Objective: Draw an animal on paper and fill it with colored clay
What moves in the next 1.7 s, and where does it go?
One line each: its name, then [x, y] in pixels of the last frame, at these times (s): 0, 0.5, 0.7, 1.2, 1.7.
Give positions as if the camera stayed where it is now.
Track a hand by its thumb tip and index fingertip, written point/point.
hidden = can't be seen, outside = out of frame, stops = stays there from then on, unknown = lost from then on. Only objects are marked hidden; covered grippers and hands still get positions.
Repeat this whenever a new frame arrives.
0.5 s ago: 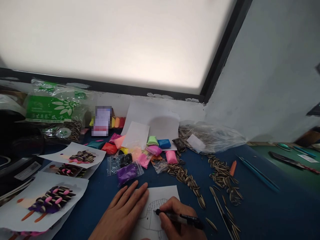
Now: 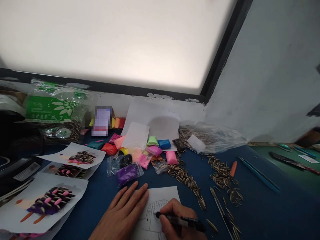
black pen: [179, 221] [181, 221] [188, 217] [183, 217] [183, 218]
right hand: [161, 216]/[161, 220] [161, 214]/[162, 220] [165, 207]/[167, 217] [165, 210]/[163, 215] [164, 211]/[163, 217]

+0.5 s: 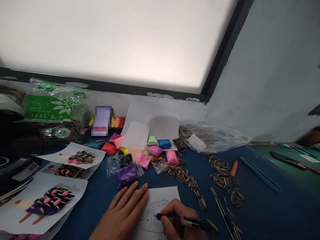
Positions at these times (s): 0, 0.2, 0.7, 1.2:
black pen: [182, 221] [189, 217] [184, 217] [184, 218]
right hand: [161, 214]/[162, 220] [166, 207]/[168, 217] [165, 211]/[164, 216] [165, 211]/[163, 217]

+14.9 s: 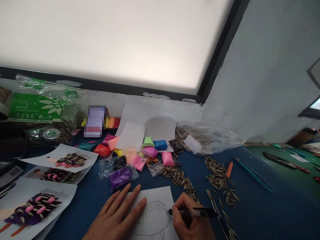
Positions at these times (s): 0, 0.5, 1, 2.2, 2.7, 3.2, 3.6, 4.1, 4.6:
black pen: [193, 213] hidden hidden [175, 227] [176, 227] [179, 224] [179, 224] [179, 225] [183, 221]

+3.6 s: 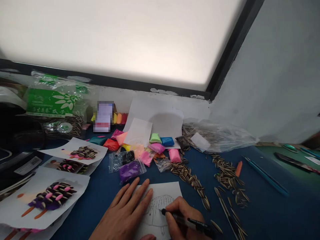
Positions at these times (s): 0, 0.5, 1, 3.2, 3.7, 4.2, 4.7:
black pen: [187, 221] [188, 222] [192, 218] hidden [192, 218] [197, 214] [194, 213]
left hand: [153, 230]/[153, 191] [153, 231]/[154, 191] [153, 231]/[156, 192] stops

